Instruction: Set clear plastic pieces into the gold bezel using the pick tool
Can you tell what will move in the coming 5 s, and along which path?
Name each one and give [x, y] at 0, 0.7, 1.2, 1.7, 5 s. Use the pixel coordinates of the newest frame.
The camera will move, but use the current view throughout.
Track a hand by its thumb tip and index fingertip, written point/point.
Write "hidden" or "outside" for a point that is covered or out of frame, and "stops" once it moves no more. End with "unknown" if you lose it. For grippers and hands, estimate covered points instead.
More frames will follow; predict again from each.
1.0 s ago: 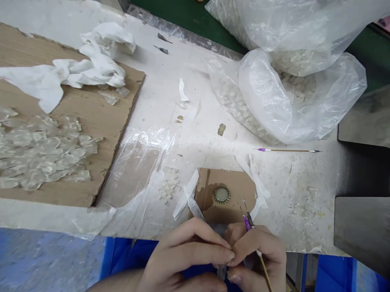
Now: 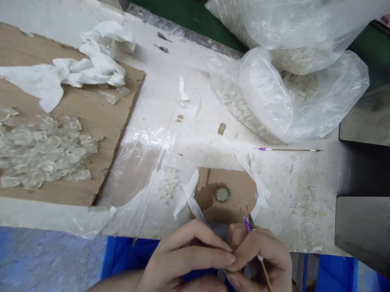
left hand: outside/[240, 261] [223, 272]/[240, 263] [227, 289]/[238, 262] [222, 289]/[241, 264] unknown
right hand: [226, 277]/[226, 279] [213, 259]/[229, 277] [218, 280]/[223, 282] [226, 284]/[226, 285] unknown

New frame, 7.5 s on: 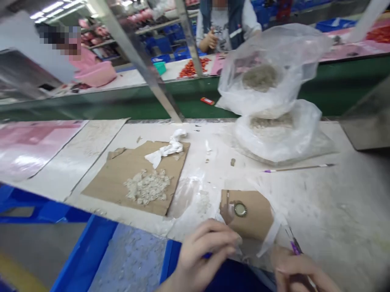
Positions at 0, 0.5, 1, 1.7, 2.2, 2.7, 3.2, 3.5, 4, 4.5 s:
wooden pick tool with purple tip: hidden hidden [262, 216] [251, 219] [249, 218] [254, 216] [240, 212] [240, 213] [240, 227] [233, 223]
clear plastic piece assembly: hidden hidden hidden hidden [202, 209] [208, 213] [215, 219] [216, 220] [220, 222] [213, 221]
left hand: [227, 243]/[231, 238] [149, 183]/[154, 178] [183, 200]/[192, 195] [185, 210]/[198, 207] [202, 204]/[205, 210] [208, 214]/[208, 213] [215, 222]/[213, 224] [215, 222]/[214, 225] [205, 233]/[217, 232] [213, 219]/[214, 226]

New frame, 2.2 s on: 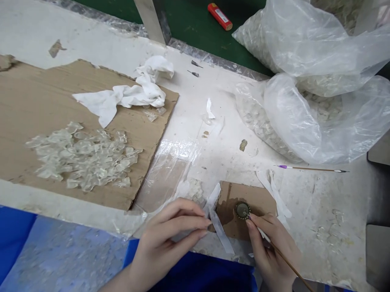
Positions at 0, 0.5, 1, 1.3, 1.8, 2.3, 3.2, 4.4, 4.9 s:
wooden pick tool with purple tip: [274, 247] [304, 270] [289, 269] [286, 267] [271, 272] outside [280, 248] [278, 290] [290, 259]
clear plastic piece assembly: [207, 226] [222, 245] [230, 252] [231, 252] [230, 242] [231, 263] [222, 258] [232, 257] [227, 261]
left hand: [206, 219]/[211, 228] [222, 247]/[221, 246] [232, 260]/[226, 260] [231, 260]/[228, 261] [209, 264]/[223, 255] [234, 266]/[231, 271] [240, 271]/[232, 263] [231, 264]/[234, 267] [239, 268]/[237, 265]
right hand: [250, 218]/[242, 220] [271, 248]/[259, 244] [258, 252]/[247, 256] [255, 254]/[245, 259] [238, 240]/[233, 253] [244, 269]/[243, 266] [253, 222]/[250, 221] [241, 258]/[237, 270] [256, 231]/[255, 232]

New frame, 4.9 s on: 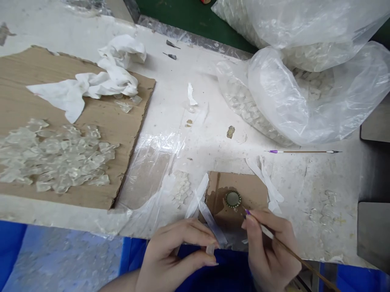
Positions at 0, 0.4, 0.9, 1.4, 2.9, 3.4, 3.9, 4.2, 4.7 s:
wooden pick tool with purple tip: [279, 242] [277, 236] [280, 266] [275, 262] [355, 232] [353, 217] outside outside outside
clear plastic piece assembly: [211, 250] [211, 250] [214, 249] [215, 249] hidden [230, 279] outside outside outside
right hand: [245, 217]/[243, 218] [247, 211]/[244, 213] [244, 257]/[236, 252] [242, 256]/[232, 259] [351, 217]/[350, 222] [343, 197]/[348, 200] outside outside outside

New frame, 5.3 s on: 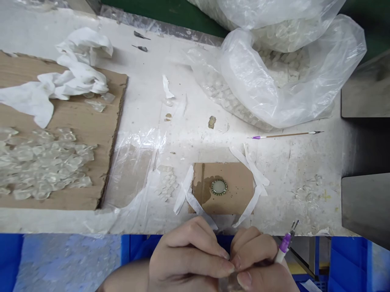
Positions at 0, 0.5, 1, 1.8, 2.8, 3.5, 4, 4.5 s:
wooden pick tool with purple tip: [276, 266] [254, 266] [258, 243] [254, 229] [273, 254] [263, 264] [261, 263] [272, 256]
clear plastic piece assembly: [227, 283] [226, 275] [194, 258] [199, 228] [202, 241] [205, 245] stops
left hand: outside/[237, 277] outside/[230, 285] [207, 280]/[203, 258] [200, 232]/[209, 221] [217, 263]/[220, 226] [223, 278]/[219, 235] [224, 271]/[223, 232] [225, 274]/[223, 229]
right hand: outside/[231, 287] [222, 287]/[218, 263] [257, 280]/[223, 235] [231, 203]/[228, 205] [246, 241]/[239, 244] [238, 261]/[230, 259] [233, 259]/[221, 260] [262, 248]/[245, 239]

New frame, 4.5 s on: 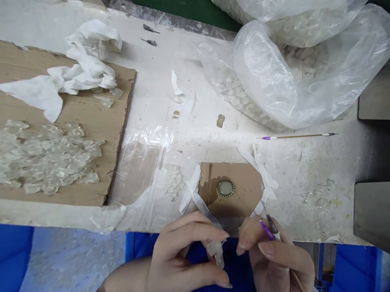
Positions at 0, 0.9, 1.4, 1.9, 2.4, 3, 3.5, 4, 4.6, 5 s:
wooden pick tool with purple tip: [291, 270] [280, 241] [265, 253] [286, 240] [268, 236] [271, 224] [281, 228] [281, 255] [280, 256] [280, 250]
clear plastic piece assembly: [216, 252] [217, 252] [219, 261] [221, 262] [207, 238] [205, 236] [207, 237] [216, 245] stops
small clear plastic pieces: hidden [252, 235] [232, 259] hidden hidden hidden hidden hidden hidden hidden
left hand: [237, 285]/[235, 236] [236, 286]/[237, 244] outside/[238, 248] outside/[237, 248] [222, 253]/[225, 223] [219, 252]/[220, 224] [222, 256]/[224, 225] [232, 271]/[230, 234] [235, 268]/[232, 232] [234, 264]/[234, 232]
right hand: [276, 259]/[261, 249] [254, 235]/[248, 233] [234, 259]/[223, 260] [296, 253]/[250, 218] [240, 205]/[237, 205] [239, 198]/[237, 203] [249, 209]/[247, 213] [259, 247]/[245, 246] [255, 251]/[242, 249] [252, 246]/[240, 248]

